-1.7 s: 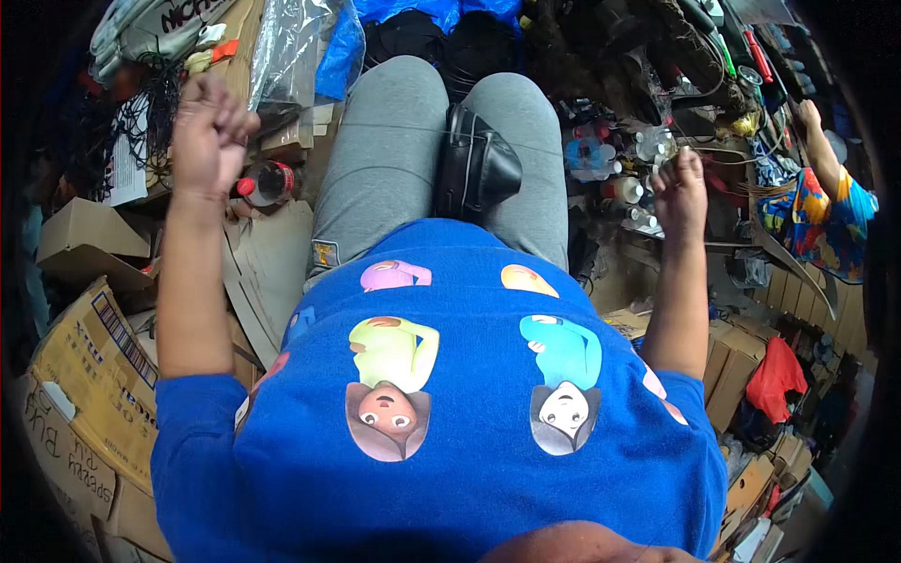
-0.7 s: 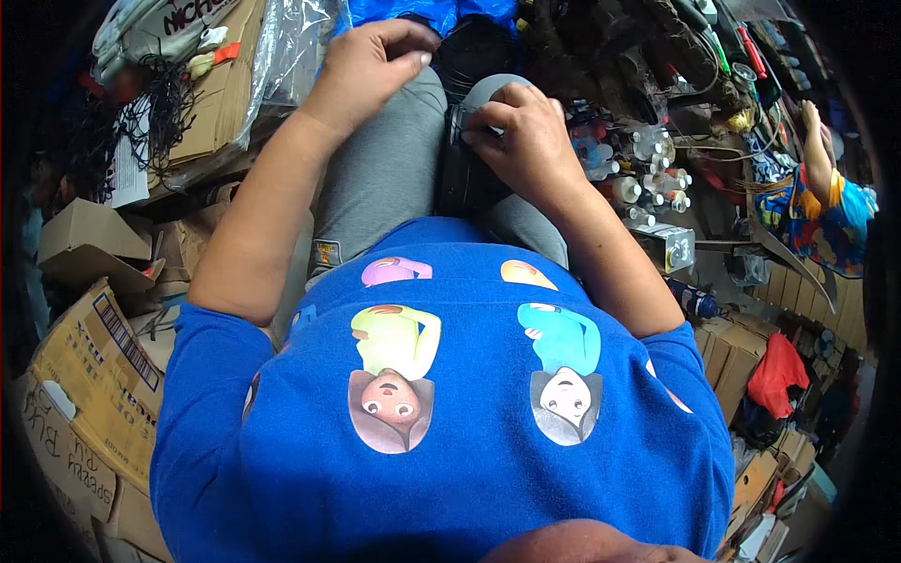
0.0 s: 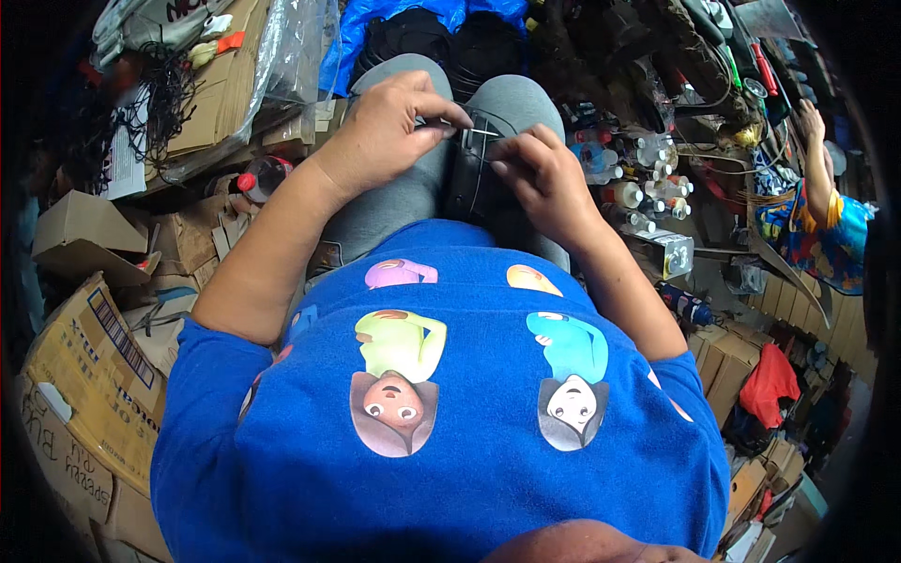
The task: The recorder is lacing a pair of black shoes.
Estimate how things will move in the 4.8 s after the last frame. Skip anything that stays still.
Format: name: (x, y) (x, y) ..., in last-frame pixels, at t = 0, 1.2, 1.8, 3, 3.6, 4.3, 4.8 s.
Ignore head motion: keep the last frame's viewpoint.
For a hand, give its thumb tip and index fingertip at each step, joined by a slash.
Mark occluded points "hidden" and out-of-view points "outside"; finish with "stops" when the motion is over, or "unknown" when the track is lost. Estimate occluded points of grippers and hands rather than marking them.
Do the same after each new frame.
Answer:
black leather shoe upper: (479, 172) (468, 217) (468, 214) (480, 169) (474, 170) (485, 165) (485, 165)
black stitching cord: (496, 120) (446, 100) (399, 96) (486, 115) (474, 119) (383, 112) (396, 99)
left hand: (442, 131)/(462, 119) (512, 199)/(508, 195) (483, 178)/(501, 166) (467, 138)/(461, 127) (422, 152)/(413, 144) (232, 108)/(233, 96) (220, 29)/(233, 39)
right hand: (497, 169)/(497, 157) (563, 169)/(561, 162) (493, 152)/(500, 143) (512, 161)/(514, 149) (524, 178)/(521, 172) (709, 126)/(691, 131) (683, 170)/(676, 181)

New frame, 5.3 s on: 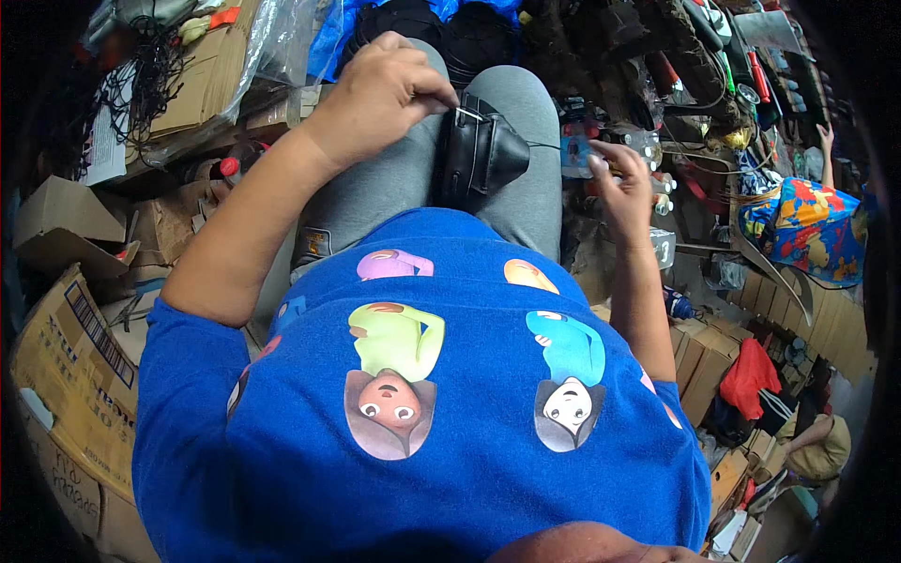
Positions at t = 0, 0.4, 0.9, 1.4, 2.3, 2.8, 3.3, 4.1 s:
black leather shoe upper: (484, 152) (481, 154) (474, 152) (473, 151) (453, 153) (473, 151) (485, 155) (539, 166)
black stitching cord: (546, 145) (484, 122) (483, 114) (482, 114) hidden hidden hidden (539, 139)
left hand: (436, 104)/(453, 97) (447, 112)/(463, 108) (448, 107)/(457, 106) (449, 108)/(454, 106) (453, 121)/(460, 102) (484, 175)/(487, 105) (472, 183)/(483, 115) (601, 154)/(590, 151)
right hand: (590, 164)/(595, 148) (526, 166)/(529, 154) (519, 164)/(522, 142) (518, 165)/(522, 144) (507, 154)/(504, 139) (540, 165)/(529, 140) (610, 206)/(608, 200) (628, 185)/(620, 167)

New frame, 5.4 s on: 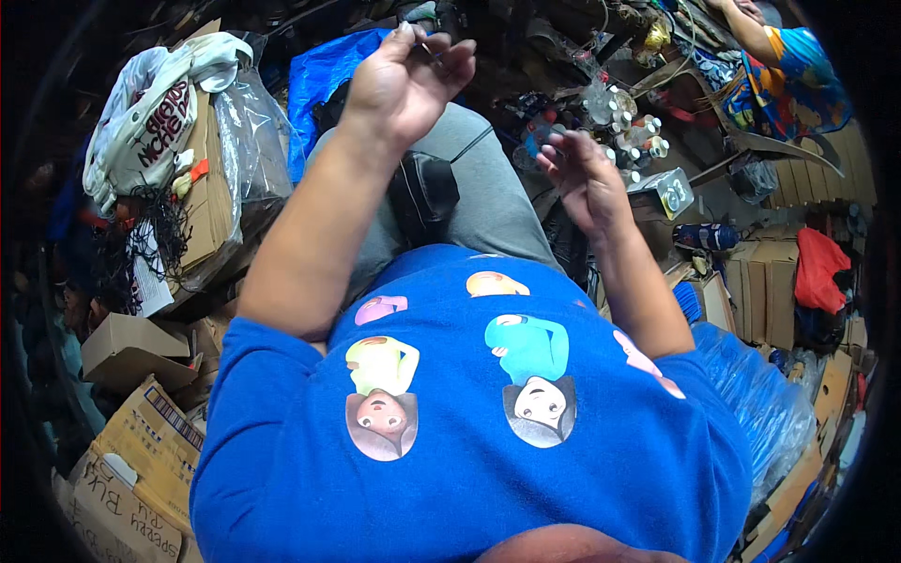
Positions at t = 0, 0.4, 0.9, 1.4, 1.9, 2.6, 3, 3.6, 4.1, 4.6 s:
black stitching cord: (472, 141) (319, 120) (330, 118) (347, 116) hidden hidden (424, 116) (470, 123) (477, 107) (419, 90)
left hand: (403, 23)/(428, 27) (155, 56)/(160, 70) (105, 91)/(116, 76) outside outside (180, 134)/(189, 145) outside (462, 155)/(416, 138) (474, 118)/(465, 121) (445, 2)/(444, 10)
right hand: (582, 126)/(562, 128) (439, 167)/(452, 179) (509, 87)/(484, 80) outside outside (557, 137)/(559, 164) (623, 6)/outside (568, 81)/(585, 85) (559, 80)/(565, 69) (591, 164)/(579, 137)

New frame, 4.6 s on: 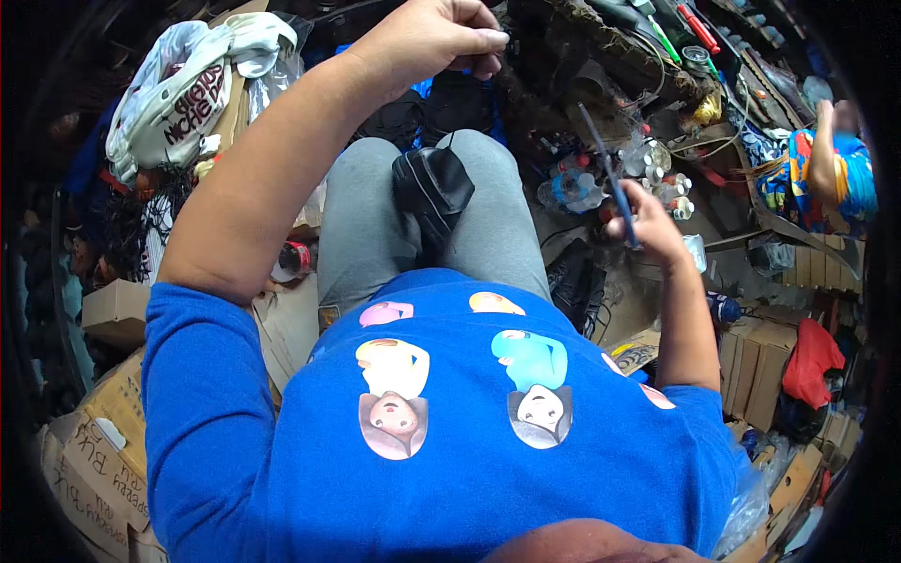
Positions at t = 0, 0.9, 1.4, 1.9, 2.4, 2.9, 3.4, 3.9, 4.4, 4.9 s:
black leather shoe upper: (431, 190) (431, 190) (431, 190) (431, 190) (446, 187) (479, 174) (436, 126) (350, 208) hidden hidden
blue-handled scissors: (614, 183) (537, 174) (627, 152) (631, 159) hidden hidden hidden hidden hidden hidden
black stitching cord: (453, 134) (431, 112) hidden hidden hidden hidden hidden hidden hidden hidden
left hand: (498, 43)/(496, 51) (507, 9)/(508, 8) (179, 193)/(170, 191) (174, 173)/(158, 155) (444, 151)/(450, 151) (441, 274)/(451, 246) (414, 139)/(389, 96) (243, 338)/(243, 264) (177, 303)/(171, 240) (222, 80)/(218, 20)
right hand: (610, 231)/(605, 197) (548, 211)/(571, 183) (623, 170)/(625, 175) (626, 169)/(642, 173) (613, 143)/(628, 139) (564, 151)/(565, 140) (590, 130)/(592, 118) outside (511, 55)/(368, 157) (833, 175)/(818, 169)

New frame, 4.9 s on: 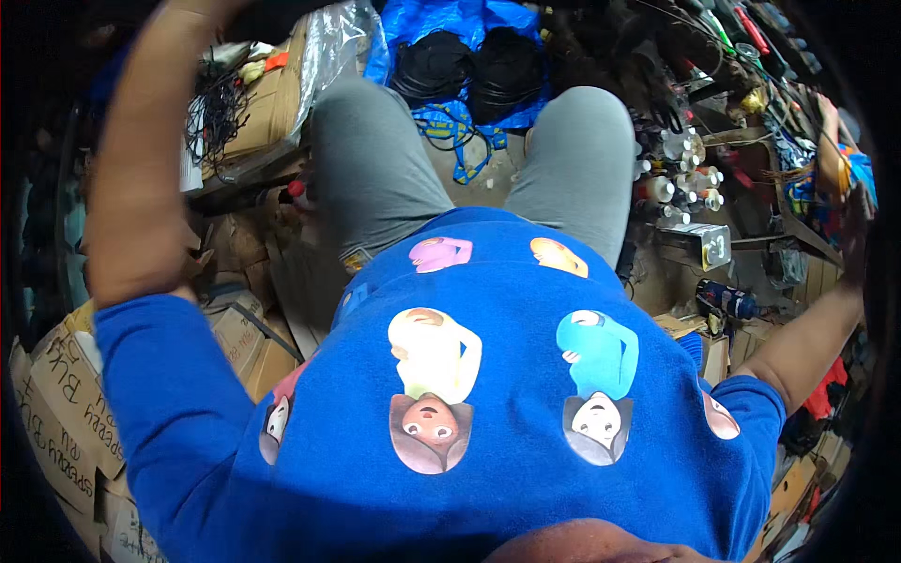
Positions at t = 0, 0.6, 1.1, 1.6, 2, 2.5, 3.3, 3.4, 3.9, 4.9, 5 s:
black leather shoe upper: hidden (564, 125) (581, 154) (582, 141) (566, 127) (537, 126) (519, 124) (513, 112) (511, 154) (512, 124) (512, 124)
black stitching cord: hidden (496, 134) (536, 119) (538, 117) hidden hidden hidden hidden (555, 136) (467, 84) (487, 98)
left hand: outside (505, 206)/(555, 171) (318, 90)/(301, 82) (328, 66)/(328, 50) (565, 127)/(542, 90) (512, 97)/(504, 72) (513, 205)/(509, 136) (511, 198)/(498, 136) (533, 125)/(541, 118) (160, 54)/outside unknown
right hand: (857, 183)/(844, 177) (668, 172)/(674, 139) (636, 189)/(627, 153) (625, 176)/(617, 142) (599, 140)/(619, 116) (577, 118)/(595, 109) (534, 121)/(555, 125) (521, 121)/(541, 121) (562, 99)/(559, 97) (606, 135)/(581, 138) (826, 146)/(811, 151)

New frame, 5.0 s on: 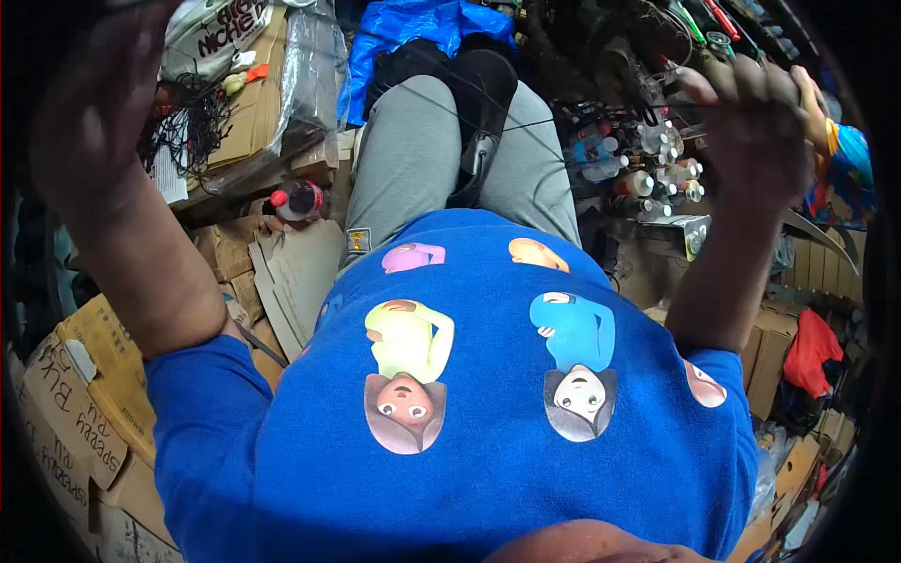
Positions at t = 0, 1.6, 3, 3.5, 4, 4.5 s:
black leather shoe upper: (479, 120) (479, 120) (479, 120) (487, 116) (580, 133) (540, 124)
black stitching cord: (436, 91) (474, 126) (281, 121) (376, 139) (388, 163) (385, 167)
right hand: (793, 115)/(777, 121) (776, 132)/(751, 85) (492, 146)/(483, 136) (519, 116)/(527, 100) (601, 155)/(606, 150) (557, 142)/(567, 142)

